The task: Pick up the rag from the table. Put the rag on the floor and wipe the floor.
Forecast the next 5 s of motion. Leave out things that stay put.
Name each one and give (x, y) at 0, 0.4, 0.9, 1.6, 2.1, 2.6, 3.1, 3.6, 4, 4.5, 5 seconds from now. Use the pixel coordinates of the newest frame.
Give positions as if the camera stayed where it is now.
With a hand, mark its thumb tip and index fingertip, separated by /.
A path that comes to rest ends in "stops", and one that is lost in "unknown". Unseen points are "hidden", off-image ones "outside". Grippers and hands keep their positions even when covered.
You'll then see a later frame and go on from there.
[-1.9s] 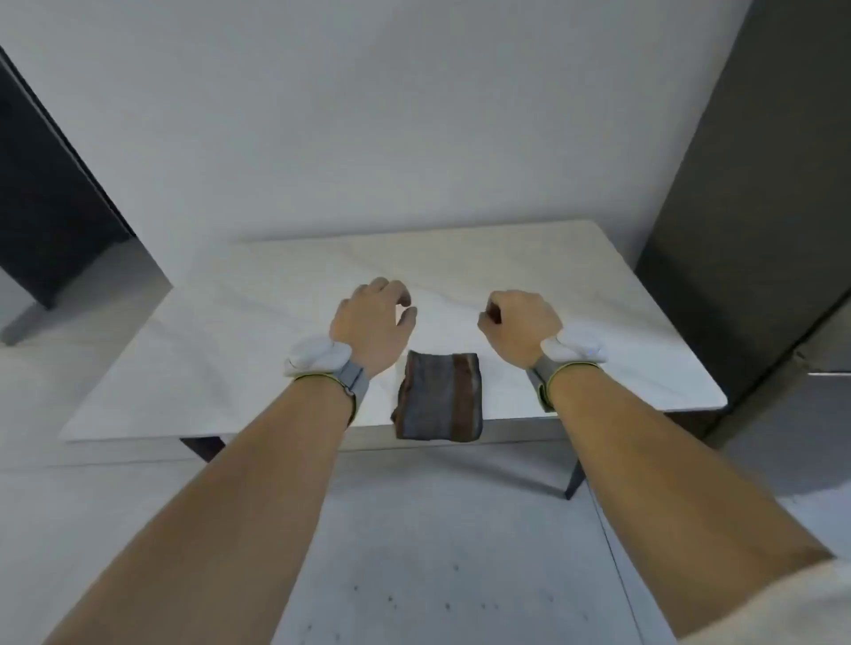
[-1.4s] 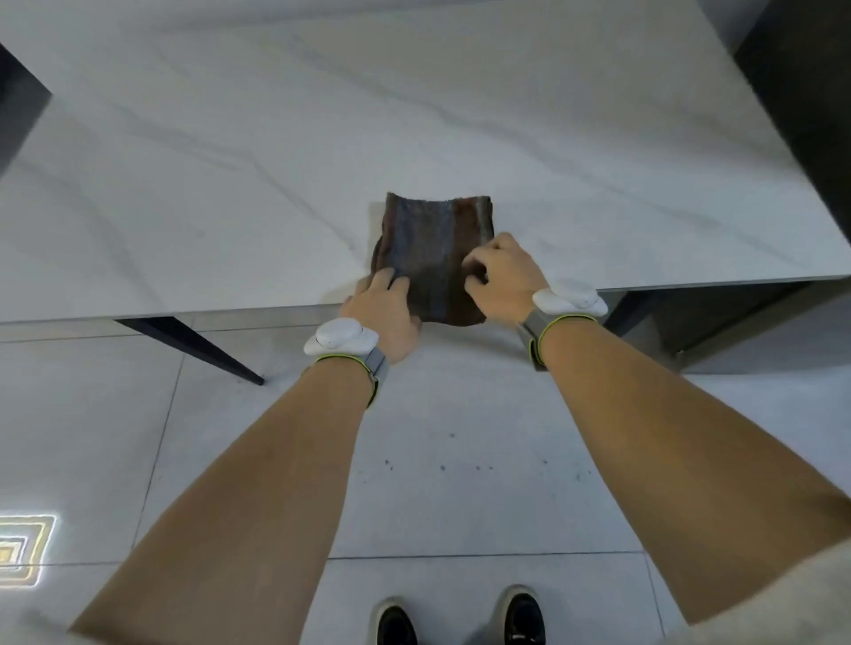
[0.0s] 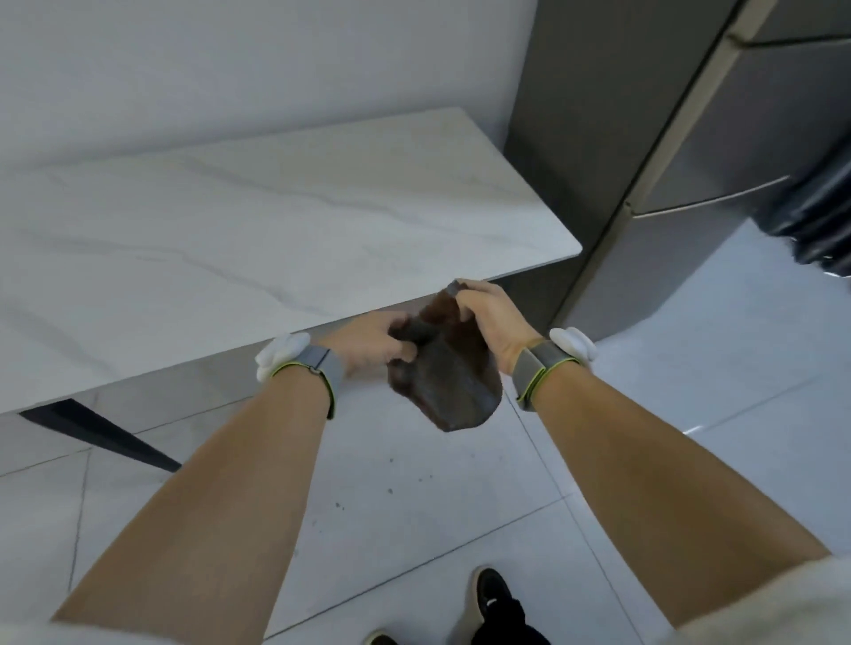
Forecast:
brown and grey striped rag: (447, 366) (527, 375) (579, 378) (529, 476) (511, 482) (514, 482) (511, 439) (478, 421) (485, 481) (467, 447) (437, 435)
left hand: (415, 360)/(430, 335) (483, 361)/(486, 359) (526, 371)/(536, 371) (507, 480)/(502, 479) (484, 470)/(474, 460) (465, 470)/(447, 439) (453, 465)/(438, 443) (443, 459)/(438, 443) (443, 457)/(439, 443) (426, 480)/(406, 462) (413, 495)/(403, 481)
right hand: (458, 316)/(455, 316) (563, 358)/(567, 358) (602, 376)/(600, 373) (548, 476)/(545, 474) (517, 479)/(518, 468) (503, 488)/(507, 469) (499, 443)/(507, 426) (472, 435)/(463, 420) (486, 504)/(469, 488) (453, 459)/(456, 438) (431, 452)/(420, 440)

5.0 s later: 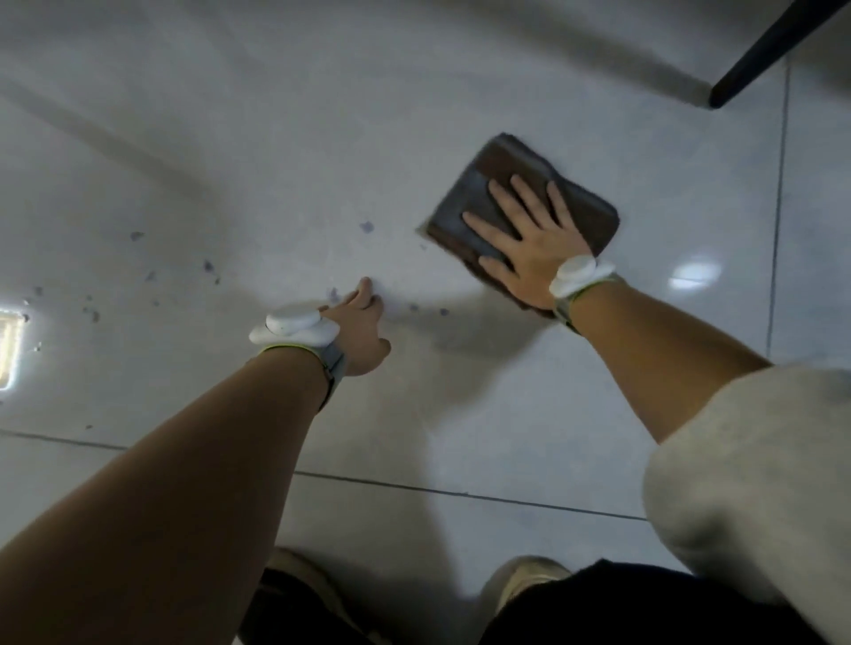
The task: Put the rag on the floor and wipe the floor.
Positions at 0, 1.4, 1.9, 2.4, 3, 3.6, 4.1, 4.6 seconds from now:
brown and grey striped rag: (521, 222) (450, 311) (516, 274) (539, 203) (448, 414) (665, 434) (704, 309) (496, 192)
left hand: (381, 336)/(378, 290) (355, 322)/(357, 299) (377, 350)/(348, 284) (351, 332)/(351, 303) (416, 338)/(412, 291) (470, 323)/(467, 266) (473, 329)/(475, 269) (343, 374)/(331, 328)
right hand: (483, 259)/(471, 217) (428, 365)/(399, 327) (461, 281)/(486, 234) (493, 229)/(495, 181) (421, 464)/(396, 416) (607, 441)/(634, 392) (650, 285)/(697, 255) (454, 225)/(450, 181)

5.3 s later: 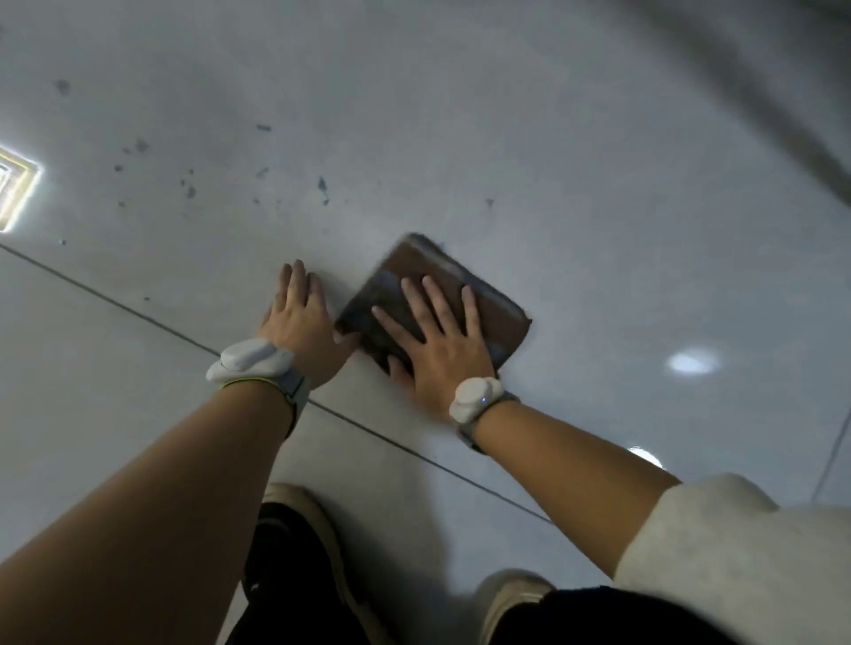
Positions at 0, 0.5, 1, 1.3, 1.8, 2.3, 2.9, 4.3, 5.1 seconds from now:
brown and grey striped rag: (432, 317) (452, 160) (396, 285) (396, 283) (345, 320) (430, 151) (291, 333) (388, 99) (237, 203)
left hand: (360, 327)/(307, 266) (312, 323)/(294, 270) (312, 314)/(299, 270) (296, 304)/(289, 280) (264, 272)/(237, 219) (248, 269)/(236, 217) (229, 222)/(227, 211) (284, 302)/(269, 187) (148, 235)/(142, 225)
right hand: (396, 356)/(383, 306) (409, 198)/(400, 151) (399, 328)/(357, 304) (399, 334)/(357, 307) (323, 364)/(284, 346) (381, 153)/(405, 113) (277, 380)/(236, 356) (359, 141)/(344, 105) (205, 255)/(178, 219)

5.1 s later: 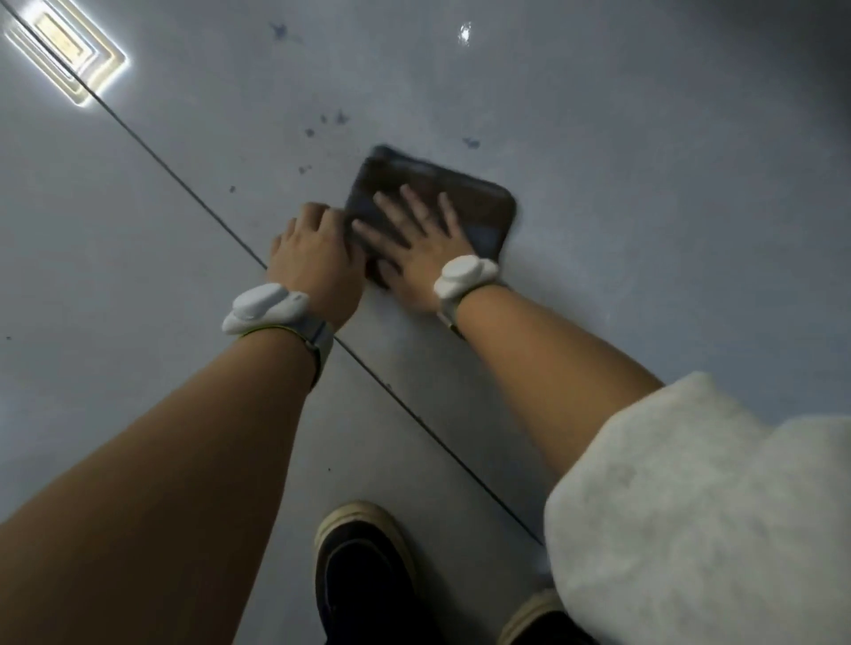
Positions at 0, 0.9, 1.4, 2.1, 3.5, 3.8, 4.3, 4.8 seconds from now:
brown and grey striped rag: (429, 221) (560, 137) (471, 274) (470, 291) (323, 216) (324, 210) (377, 161) (405, 41)
left hand: (354, 234)/(343, 218) (378, 271)/(360, 214) (379, 246)/(363, 209) (322, 245)/(303, 218) (246, 109)/(255, 84) (231, 129)/(241, 63) (227, 144)/(219, 21) (218, 140)/(217, 22)
right hand: (382, 261)/(365, 216) (511, 145)/(519, 103) (437, 320)/(412, 288) (419, 325)/(387, 278) (295, 254)/(300, 208) (285, 229)/(295, 192) (339, 146)/(382, 123) (362, 62)/(379, 30)

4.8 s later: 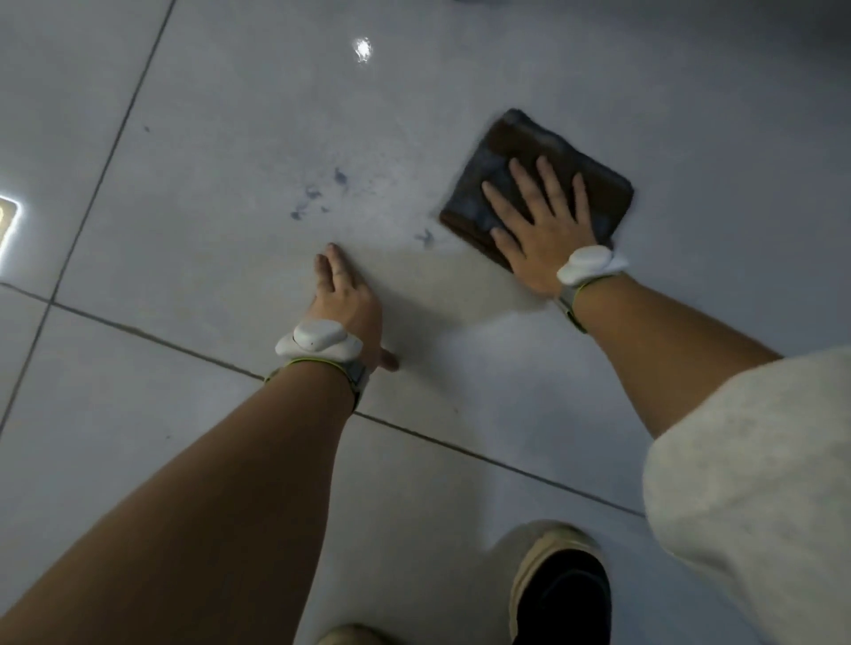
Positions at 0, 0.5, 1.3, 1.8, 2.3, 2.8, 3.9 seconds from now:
brown and grey striped rag: (536, 197) (421, 307) (414, 249) (323, 228) (324, 255) (184, 214) (261, 116)
left hand: (398, 372)/(342, 257) (350, 342)/(327, 254) (276, 349)/(164, 262) (275, 353)/(171, 266) (203, 343)/(70, 265) (209, 344)/(83, 266) (210, 343)/(84, 266)
right hand: (498, 232)/(492, 190) (370, 339)/(370, 288) (361, 242)/(389, 203) (309, 281)/(276, 248) (294, 300)/(269, 258) (148, 262)/(113, 226) (216, 145)/(211, 98)

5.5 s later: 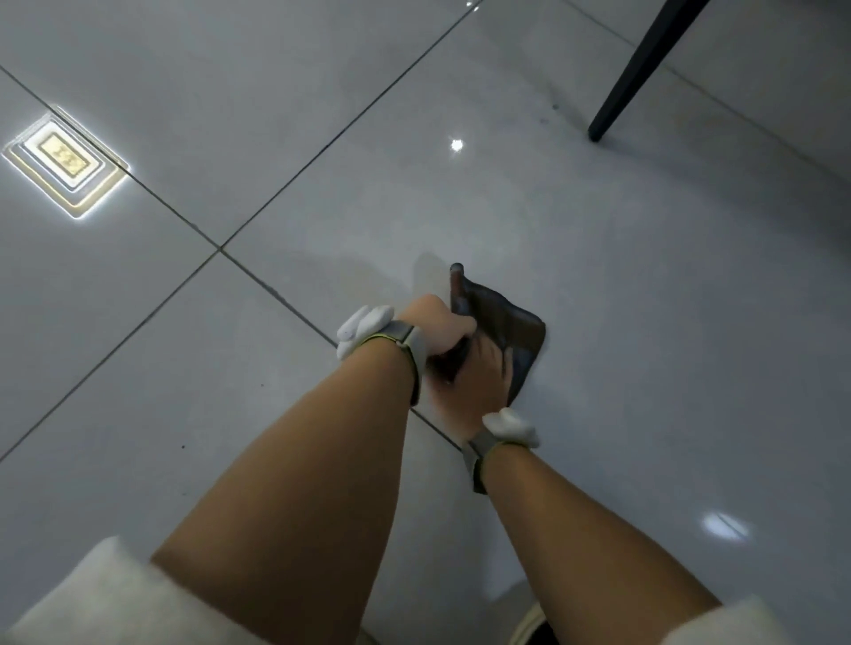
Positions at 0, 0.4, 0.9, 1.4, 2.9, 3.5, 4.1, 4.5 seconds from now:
brown and grey striped rag: (488, 335) (493, 345) (475, 358) (475, 355) (382, 229) (376, 211) (428, 283) (495, 340)
left hand: (469, 328)/(454, 344) (460, 331)/(463, 312) (387, 343)/(375, 344) (436, 329)/(421, 315) (351, 283)/(297, 201) (351, 289)/(294, 200) (344, 286)/(300, 211) (455, 295)/(445, 246)
right hand: (424, 353)/(453, 347) (510, 306)/(515, 331) (488, 318)/(483, 292) (520, 382)/(482, 333) (348, 239)/(344, 203) (347, 218)/(348, 184) (403, 302)/(401, 259) (462, 350)/(464, 306)

